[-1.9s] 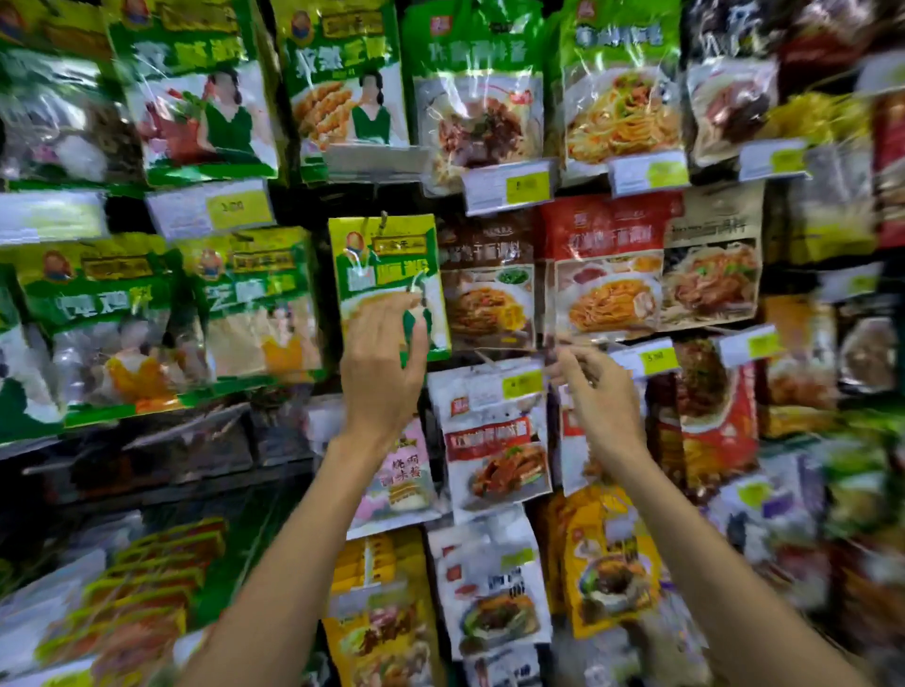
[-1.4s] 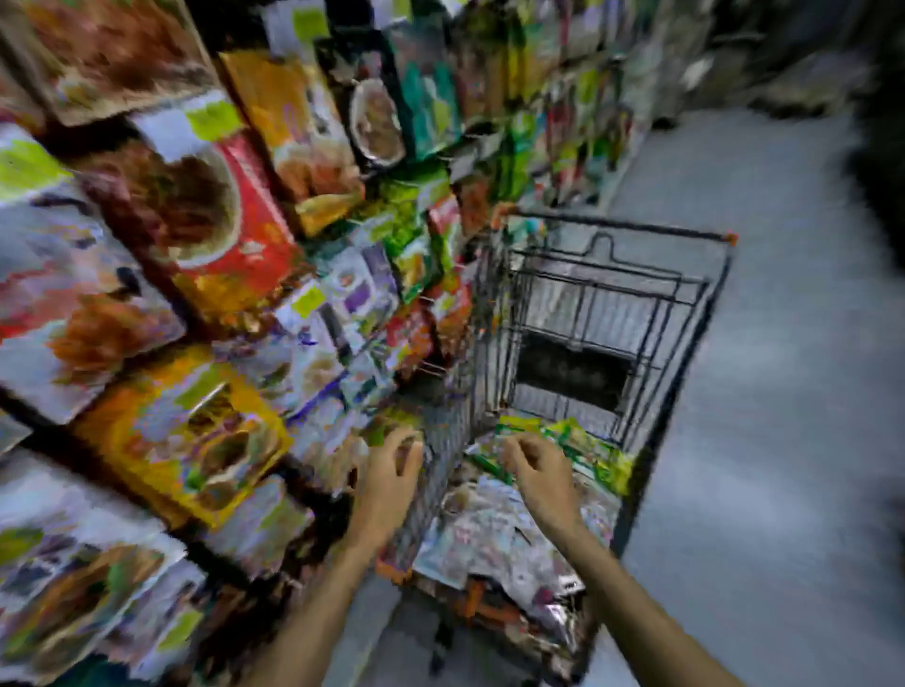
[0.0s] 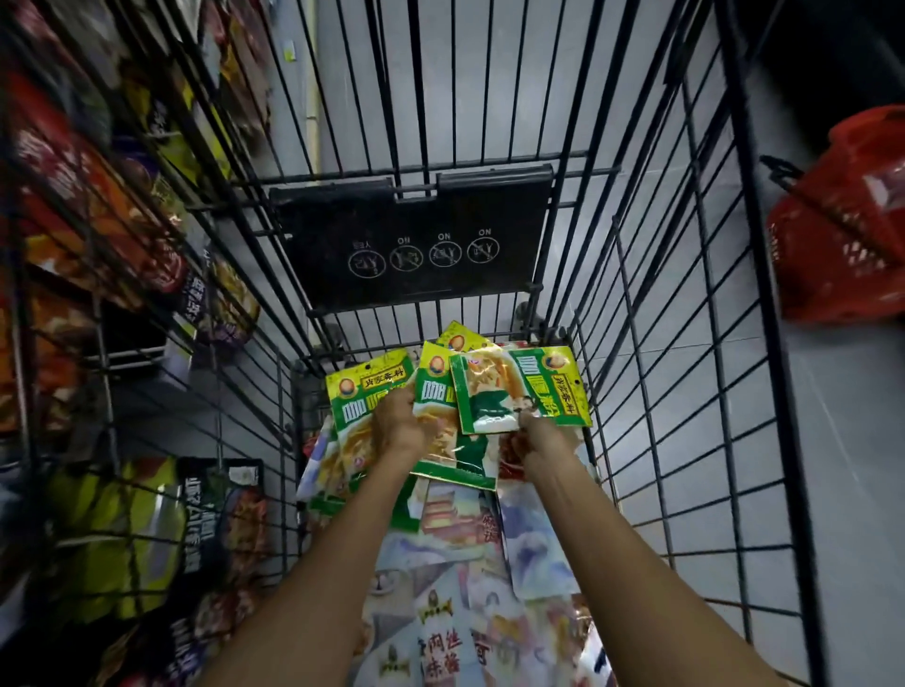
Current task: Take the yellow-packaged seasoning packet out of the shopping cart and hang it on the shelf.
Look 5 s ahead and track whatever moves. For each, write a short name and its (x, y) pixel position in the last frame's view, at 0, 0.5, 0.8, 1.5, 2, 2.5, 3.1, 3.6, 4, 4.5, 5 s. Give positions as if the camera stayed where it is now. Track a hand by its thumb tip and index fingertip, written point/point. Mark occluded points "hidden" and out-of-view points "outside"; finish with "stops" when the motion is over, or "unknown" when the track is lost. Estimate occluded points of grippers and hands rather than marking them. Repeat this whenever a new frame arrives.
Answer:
yellow-green curry powder packet: (520, 388) (527, 477) (532, 495) hidden hidden hidden hidden hidden hidden hidden hidden
yellow-green curry powder packet: (447, 421) (405, 449) (373, 486) hidden hidden hidden hidden hidden hidden hidden hidden
left hand: (441, 419)/(409, 394) (399, 460)/(377, 432) (359, 473)/(353, 475) unknown
right hand: (513, 414)/(521, 419) (529, 475)/(536, 487) (532, 497)/(537, 500) unknown

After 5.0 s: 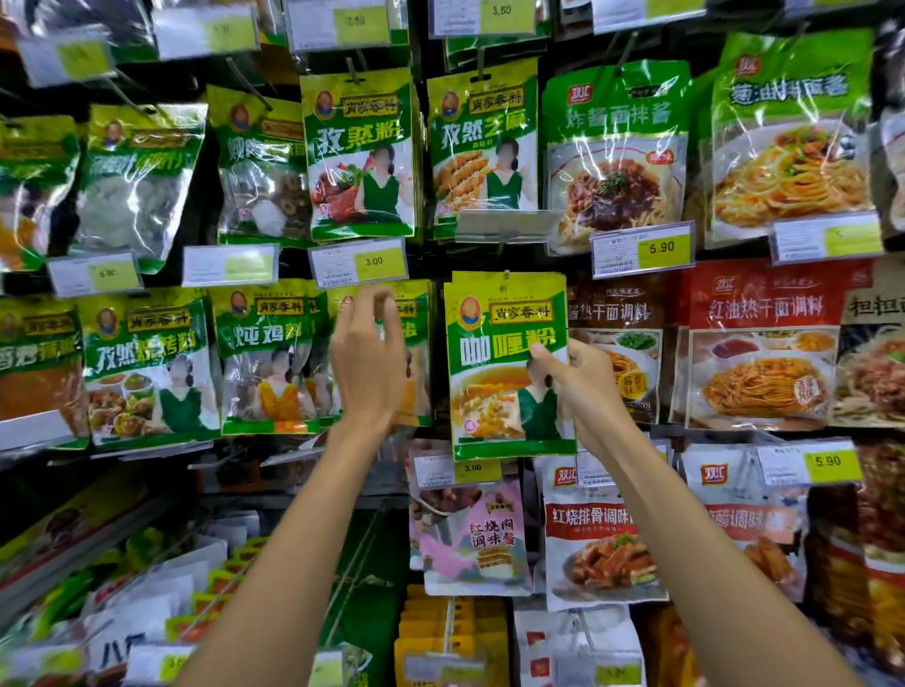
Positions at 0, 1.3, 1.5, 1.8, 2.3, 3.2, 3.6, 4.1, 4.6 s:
yellow-green curry powder packet: (509, 364) (500, 342) (502, 345) (506, 347) hidden hidden hidden hidden hidden
left hand: (390, 297)/(392, 293) (379, 266)/(365, 234) (378, 267)/(366, 235) (462, 338)/(461, 313) outside outside outside outside outside
right hand: (532, 341)/(533, 372) (524, 325)/(525, 334) (526, 326)/(532, 340) (611, 363)/(603, 359) outside outside outside unknown

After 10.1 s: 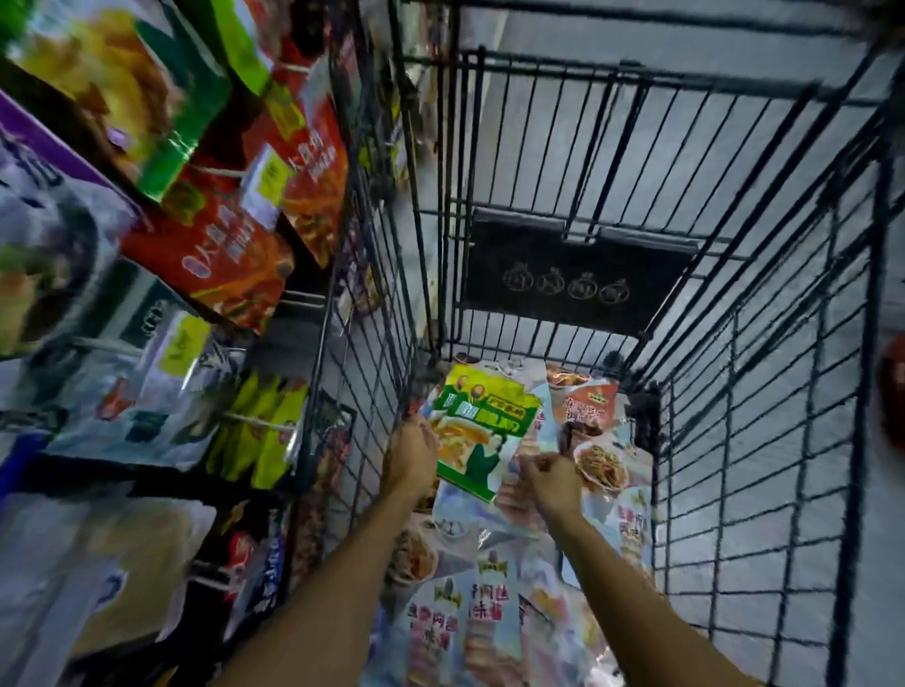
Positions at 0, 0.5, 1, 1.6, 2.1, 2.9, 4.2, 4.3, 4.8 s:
yellow-green curry powder packet: (484, 432) (504, 443) (531, 455) (598, 436) hidden hidden hidden hidden hidden
left hand: (425, 426)/(427, 434) (435, 421)/(430, 425) (463, 417)/(456, 429) (451, 407)/(440, 406) unknown
right hand: (519, 458)/(518, 484) (527, 472)/(530, 481) (530, 467)/(538, 482) (599, 466)/(603, 461) unknown

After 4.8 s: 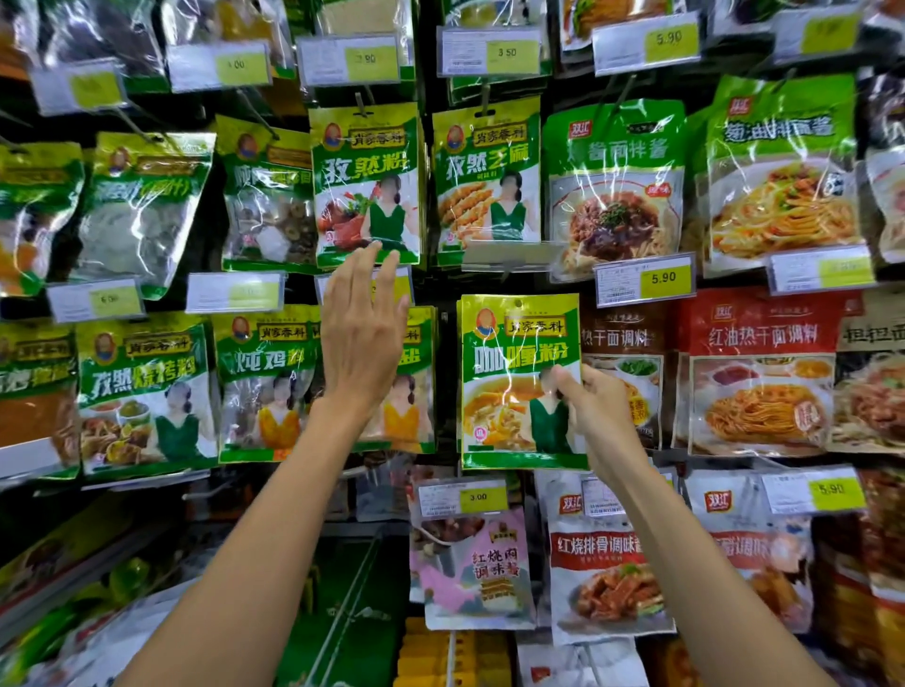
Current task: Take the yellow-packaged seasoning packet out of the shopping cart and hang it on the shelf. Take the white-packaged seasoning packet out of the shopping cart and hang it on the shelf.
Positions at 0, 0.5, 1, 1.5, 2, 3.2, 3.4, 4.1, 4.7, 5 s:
left hand: (399, 292)/(384, 257) (394, 292)/(380, 263) (393, 295)/(380, 265) (491, 380)/(489, 358) outside outside outside outside outside outside
right hand: (548, 369)/(538, 387) (542, 376)/(545, 389) (537, 365)/(545, 384) (667, 425)/(648, 435) outside unknown

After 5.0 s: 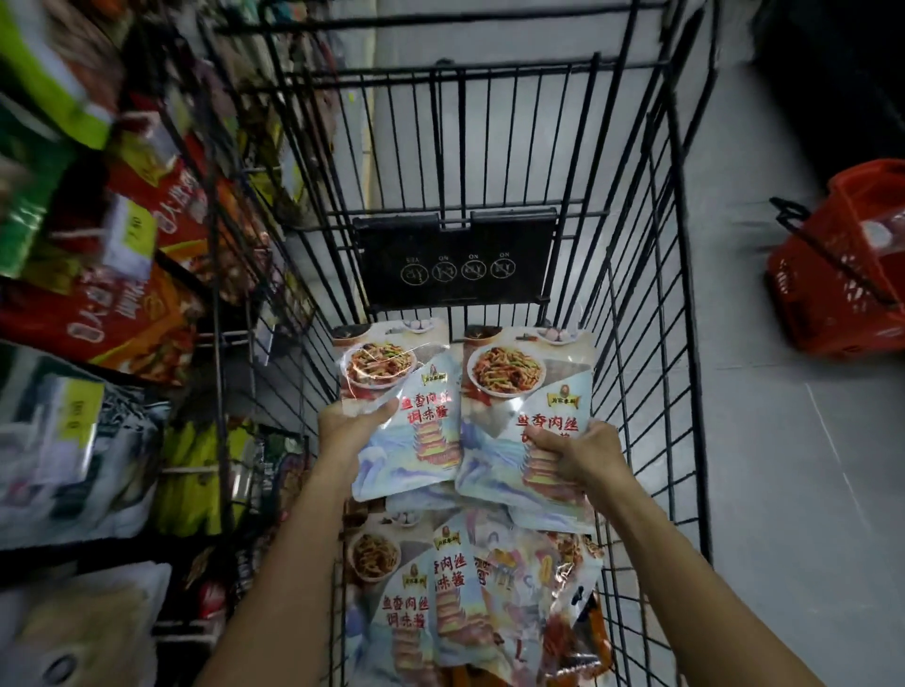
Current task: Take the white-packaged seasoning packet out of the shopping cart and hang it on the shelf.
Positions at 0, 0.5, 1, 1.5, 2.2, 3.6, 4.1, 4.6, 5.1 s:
white sauce packet: (402, 411) (157, 549) hidden hidden hidden hidden hidden hidden hidden
white sauce packet: (527, 428) (488, 426) hidden hidden hidden hidden hidden hidden hidden
left hand: (397, 404)/(381, 406) (165, 533)/(137, 556) unknown
right hand: (522, 431)/(538, 435) (504, 472)/(538, 458) unknown

